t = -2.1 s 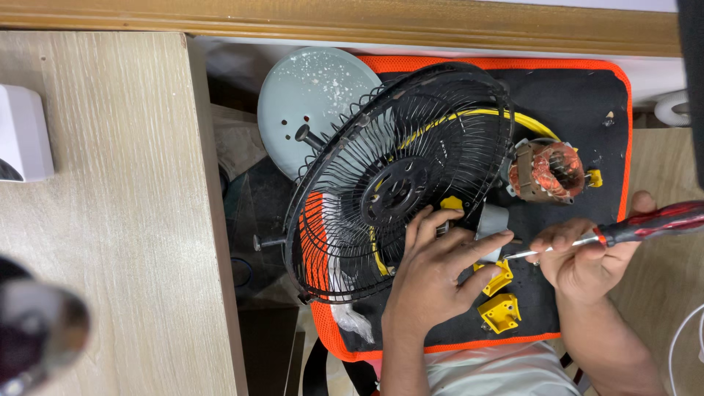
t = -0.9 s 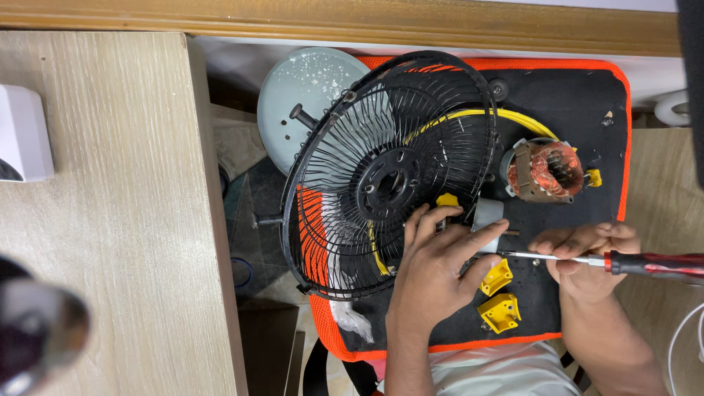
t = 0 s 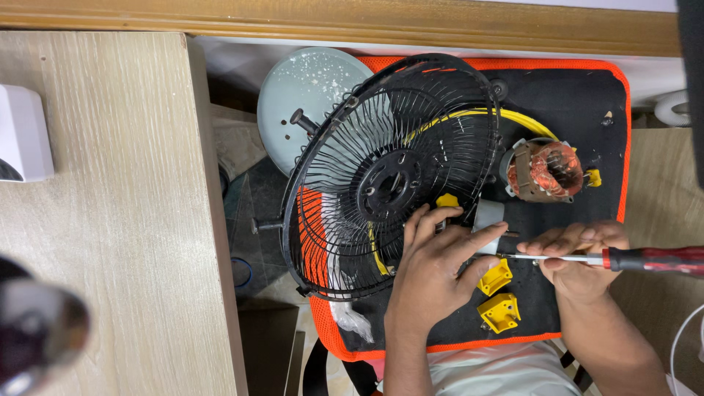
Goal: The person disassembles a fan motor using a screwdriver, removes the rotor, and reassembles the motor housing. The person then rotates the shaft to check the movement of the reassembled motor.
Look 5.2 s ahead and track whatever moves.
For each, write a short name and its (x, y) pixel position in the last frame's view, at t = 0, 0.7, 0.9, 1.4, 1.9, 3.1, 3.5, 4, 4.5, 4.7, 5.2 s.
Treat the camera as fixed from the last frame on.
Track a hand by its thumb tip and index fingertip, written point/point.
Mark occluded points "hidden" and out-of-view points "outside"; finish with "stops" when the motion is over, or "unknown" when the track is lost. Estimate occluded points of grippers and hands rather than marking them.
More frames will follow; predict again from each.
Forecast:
red and black screwdriver: (621, 260) (623, 251) (622, 258) (620, 285) (620, 263) (620, 276) (618, 285) (607, 261) (514, 275) (508, 267) (497, 272)
left hand: (499, 264)/(505, 224) (499, 262)/(504, 223) (498, 265)/(505, 225) (498, 264)/(506, 225) (502, 261)/(502, 227) (502, 268)/(504, 232) (502, 268)/(503, 232) (502, 266)/(502, 230) (492, 265)/(500, 231) (482, 267)/(500, 230) (487, 276)/(501, 234)
right hand: (560, 261)/(586, 237) (557, 265)/(572, 240) (552, 265)/(571, 247) (550, 273)/(568, 266) (543, 271)/(562, 245) (551, 274)/(552, 264) (547, 276)/(557, 269) (541, 259)/(539, 244) (500, 264)/(509, 249) (506, 258)/(508, 247) (497, 267)/(511, 250)

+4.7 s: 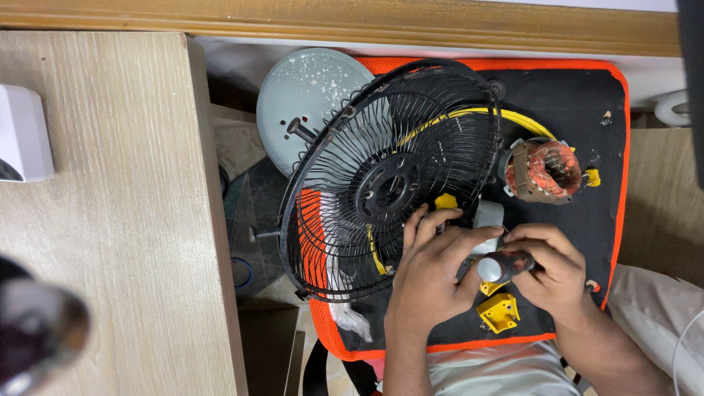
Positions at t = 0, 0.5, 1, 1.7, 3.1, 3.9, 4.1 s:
red and black screwdriver: (506, 265) (495, 270) (507, 267) (619, 246) (619, 273) stops
left hand: (481, 265)/(498, 227) (486, 274)/(499, 231) (483, 267)/(494, 230) (496, 266)/(496, 222) stops
right hand: (504, 256)/(507, 245) (495, 265)/(509, 248) (499, 266)/(508, 251) (576, 261)/(566, 242) (572, 276)/(583, 254) (545, 272)/(565, 262) (542, 274)/(562, 259)

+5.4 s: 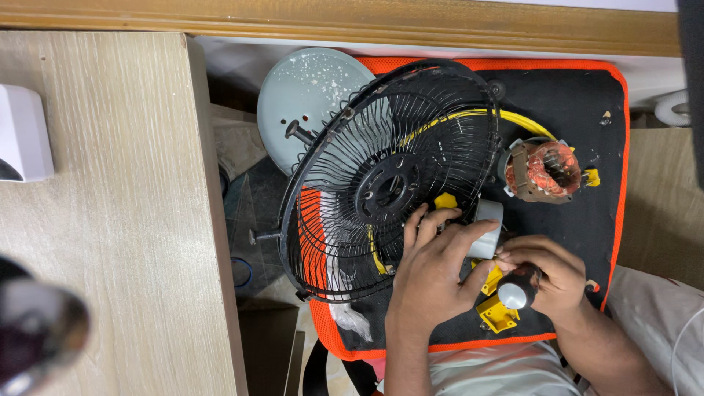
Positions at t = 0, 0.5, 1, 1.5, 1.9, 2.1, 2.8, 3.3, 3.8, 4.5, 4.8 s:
red and black screwdriver: (519, 284) (508, 290) (514, 271) (566, 223) (552, 215) (542, 215) (505, 218) (484, 226) (457, 237) stops
grey motor housing with rotor shaft: (485, 228) (485, 228) (486, 228) (488, 230) (489, 230) (490, 230) (462, 260) (461, 235) (503, 256) (502, 289) (503, 289)
left hand: (492, 265)/(494, 222) (488, 266)/(495, 221) (490, 266)/(494, 223) (489, 268)/(494, 223) (475, 242)/(486, 204) (476, 246)/(485, 208) (490, 304)/(433, 219) (479, 284)/(422, 201) (480, 267)/(484, 219) (486, 265)/(485, 247) (479, 262)/(475, 256)
right hand: (496, 267)/(506, 253) (496, 267)/(512, 255) (507, 257)/(511, 246) (537, 230)/(546, 235) (531, 232)/(538, 226) (528, 233)/(532, 221) (511, 243)/(519, 221) (508, 252)/(527, 230) (509, 307)/(541, 220) (485, 330)/(515, 276) (506, 333)/(509, 254)

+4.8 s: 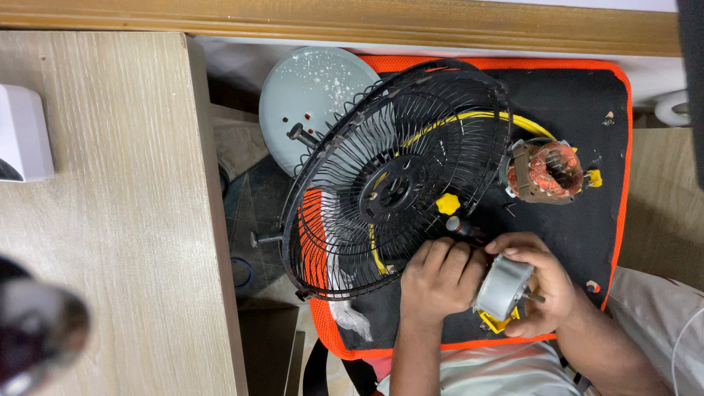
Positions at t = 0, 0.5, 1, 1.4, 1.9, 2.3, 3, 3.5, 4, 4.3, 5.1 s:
grey motor housing with rotor shaft: (504, 288) (497, 302) (500, 306) (494, 309) (494, 298) (489, 299) (490, 278) (479, 260) (478, 268) (481, 279) (495, 283)
left hand: (480, 261)/(476, 256) (476, 274)/(468, 272) (484, 278)/(471, 273) (479, 283)/(467, 277) (479, 281)/(466, 273) (475, 278)/(462, 272) (491, 275)/(467, 268) (484, 270)/(454, 254) (481, 276)/(457, 255) (478, 283)/(459, 266) (493, 286)/(472, 271)
right hand: (507, 332)/(510, 254) (478, 329)/(502, 271) (490, 336)/(496, 282) (522, 335)/(493, 285) (542, 322)/(488, 263) (536, 322)/(481, 268) (541, 289)/(482, 238) (529, 264)/(471, 216) (525, 274)/(475, 224) (528, 291)/(483, 239) (543, 290)/(488, 248)

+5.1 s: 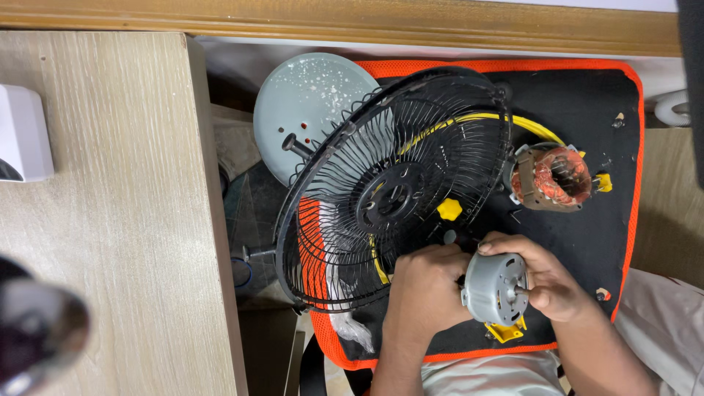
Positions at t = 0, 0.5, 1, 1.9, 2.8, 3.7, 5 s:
grey motor housing with rotor shaft: (496, 288) (464, 273) (462, 271) (456, 230) (462, 252) (478, 247) (462, 234)
left hand: (493, 291)/(473, 275) (464, 278)/(449, 257) (460, 278)/(443, 257) (461, 241)/(453, 215) (463, 258)/(447, 237) (474, 253)/(459, 234) (459, 227)/(445, 214)
right hand: (544, 295)/(489, 252) (509, 286)/(463, 236) (506, 285)/(458, 233) (505, 231)/(464, 192) (494, 260)/(477, 215) (485, 296)/(489, 208) (450, 273)/(472, 196)

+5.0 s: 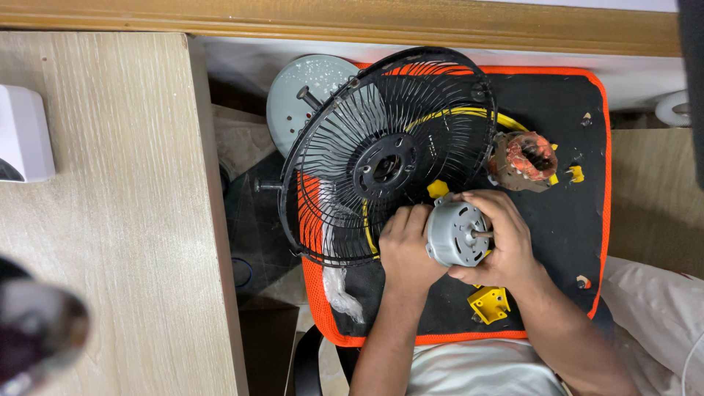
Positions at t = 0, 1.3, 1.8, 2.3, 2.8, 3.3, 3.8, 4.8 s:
grey motor housing with rotor shaft: (459, 233) (472, 231) (469, 233) (465, 245) (493, 236) (507, 258) (521, 267) (503, 236)
left hand: (455, 226)/(441, 214) (467, 234)/(451, 216) (456, 230)/(445, 217) (453, 232)/(444, 215) (462, 230)/(458, 218) (472, 246)/(463, 240) (489, 248)/(472, 244) (476, 227)/(463, 227)
right hand: (447, 271)/(468, 195) (464, 268)/(478, 203) (444, 271)/(475, 207) (443, 282)/(475, 227) (484, 273)/(511, 206) (499, 304)/(524, 228) (514, 312)/(538, 241) (495, 274)/(520, 208)

